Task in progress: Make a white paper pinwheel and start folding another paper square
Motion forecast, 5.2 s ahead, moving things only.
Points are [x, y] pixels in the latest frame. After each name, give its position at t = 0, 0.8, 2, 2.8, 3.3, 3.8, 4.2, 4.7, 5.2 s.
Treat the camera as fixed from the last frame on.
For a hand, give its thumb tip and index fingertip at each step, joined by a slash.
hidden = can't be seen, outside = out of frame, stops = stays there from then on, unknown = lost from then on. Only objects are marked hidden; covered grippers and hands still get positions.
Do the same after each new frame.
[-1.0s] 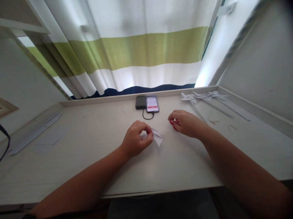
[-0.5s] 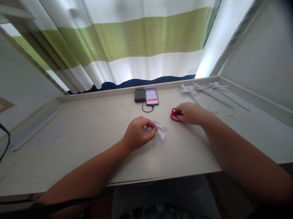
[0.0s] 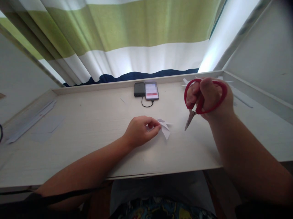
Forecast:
white folded paper pinwheel head: [163, 127] [170, 133] [169, 132] [163, 124] [158, 122] [158, 122] [157, 123] [154, 127] [155, 127]
red-handled scissors: [198, 106] [187, 112] [196, 107] [183, 114] [188, 113] stops
left hand: [160, 128]/[159, 127] [166, 134]/[166, 135] [165, 133]/[166, 132] [158, 127]/[158, 126] [155, 125]/[155, 126] [154, 125]/[154, 128] [156, 126]/[154, 126] [150, 125]/[150, 120] [152, 127]/[154, 125]
right hand: [205, 77]/[194, 94] [201, 85]/[182, 102] [213, 77]/[193, 97] [178, 108]/[177, 108] [162, 124]/[160, 126] [162, 123]/[159, 123] [161, 124]/[159, 124] [161, 125]/[159, 126] [161, 125]/[160, 122]

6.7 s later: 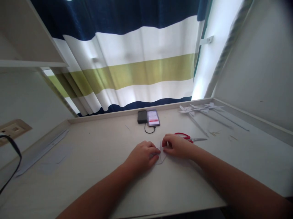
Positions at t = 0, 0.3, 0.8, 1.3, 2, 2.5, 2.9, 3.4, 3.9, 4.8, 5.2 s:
white folded paper pinwheel head: [161, 155] [161, 153] [160, 152] [159, 153] [158, 146] [161, 148] [163, 150] [164, 154] [164, 153] [160, 153] [161, 155]
red-handled scissors: [188, 139] [188, 139] [188, 139] [188, 139] [188, 139] [185, 141] [181, 143] [177, 143] [181, 143] [188, 142] [188, 142]
left hand: [158, 158]/[162, 155] [158, 157]/[160, 154] [157, 158]/[158, 152] [152, 155]/[157, 153] [158, 151]/[159, 148] [156, 148]/[156, 146] [159, 152]/[158, 145] [159, 152]/[160, 148] [160, 151]/[160, 149] [159, 149]/[155, 146] [160, 150]/[157, 149]
right hand: [165, 150]/[164, 149] [166, 153]/[160, 149] [166, 152]/[164, 148] [165, 152]/[165, 152] [160, 149]/[162, 149] [178, 139]/[177, 138] [179, 145]/[179, 143] [175, 144]/[175, 142] [171, 143]/[170, 142] [162, 152]/[159, 150] [162, 152]/[161, 150]

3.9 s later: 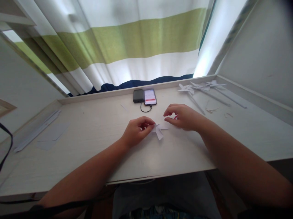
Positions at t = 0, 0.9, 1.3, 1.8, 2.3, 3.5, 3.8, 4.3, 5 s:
red-handled scissors: [176, 119] [184, 117] stops
left hand: [154, 127]/[155, 125] [153, 125]/[149, 123] [154, 126]/[151, 125] [155, 126]/[148, 127] [155, 127]/[149, 126] [152, 125]/[150, 125] [153, 127]/[152, 125] [152, 125]/[153, 127] [150, 121]/[150, 123]
right hand: [166, 119]/[165, 118] [156, 127]/[153, 125] [156, 128]/[155, 126] [156, 128]/[157, 126] [157, 127]/[157, 126] [156, 126]/[156, 126] [156, 126]/[157, 127] [156, 126]/[157, 128] [182, 114]/[176, 116]

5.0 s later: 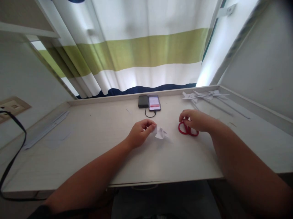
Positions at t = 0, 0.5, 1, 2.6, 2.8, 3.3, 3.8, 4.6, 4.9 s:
white folded paper pinwheel head: [159, 132] [159, 133] [160, 133] [171, 138] [172, 139] stops
red-handled scissors: [188, 126] [186, 125] [183, 120] hidden hidden [196, 126] [194, 128] [194, 127] [200, 117]
left hand: [156, 126]/[156, 128] [157, 126]/[156, 128] [156, 126]/[156, 127] [169, 138]/[168, 137] stops

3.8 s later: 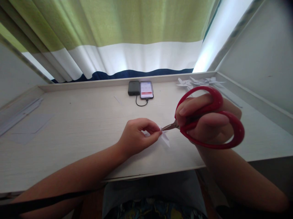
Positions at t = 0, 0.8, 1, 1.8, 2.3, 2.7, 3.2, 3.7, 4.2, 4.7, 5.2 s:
white folded paper pinwheel head: [163, 134] [163, 134] [163, 134] [155, 127] [154, 124] [154, 127] [154, 127] [153, 126] [153, 124] stops
red-handled scissors: [191, 123] [190, 120] [198, 107] [172, 115] [180, 113] stops
left hand: [160, 133]/[160, 133] [160, 134]/[160, 132] [160, 133]/[159, 131] [154, 126]/[151, 121] [153, 124]/[147, 118] [152, 125]/[147, 119] [151, 123]/[144, 115] [151, 122]/[145, 117] [151, 121]/[144, 116] stops
right hand: [210, 120]/[178, 118] [214, 106]/[184, 117] [198, 93]/[192, 102] [170, 116]/[167, 113] [156, 121]/[156, 123] [152, 123]/[153, 125] [152, 124]/[153, 125] [152, 123]/[153, 124] stops

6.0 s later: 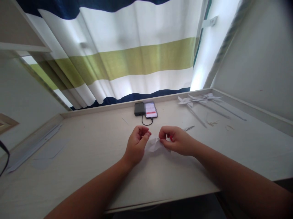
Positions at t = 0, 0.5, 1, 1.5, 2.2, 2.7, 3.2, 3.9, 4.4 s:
white folded paper pinwheel head: [155, 144] [161, 149] [162, 154] [163, 157] [165, 156] [162, 156] [160, 157] [159, 155] [159, 154]
left hand: [149, 134]/[148, 132] [154, 147]/[159, 146] [160, 152]/[158, 152] [159, 153]/[160, 152] [160, 151]/[160, 146] [156, 154]/[159, 153] [155, 156]/[158, 156] [157, 152]/[159, 150] [156, 153]/[158, 148]
right hand: [163, 143]/[162, 144] [168, 146]/[167, 149] [168, 151]/[167, 153] [168, 151]/[167, 153] [173, 151]/[169, 152] [170, 153]/[169, 154] [165, 152]/[165, 153] [163, 150]/[163, 151] [163, 142]/[163, 144]

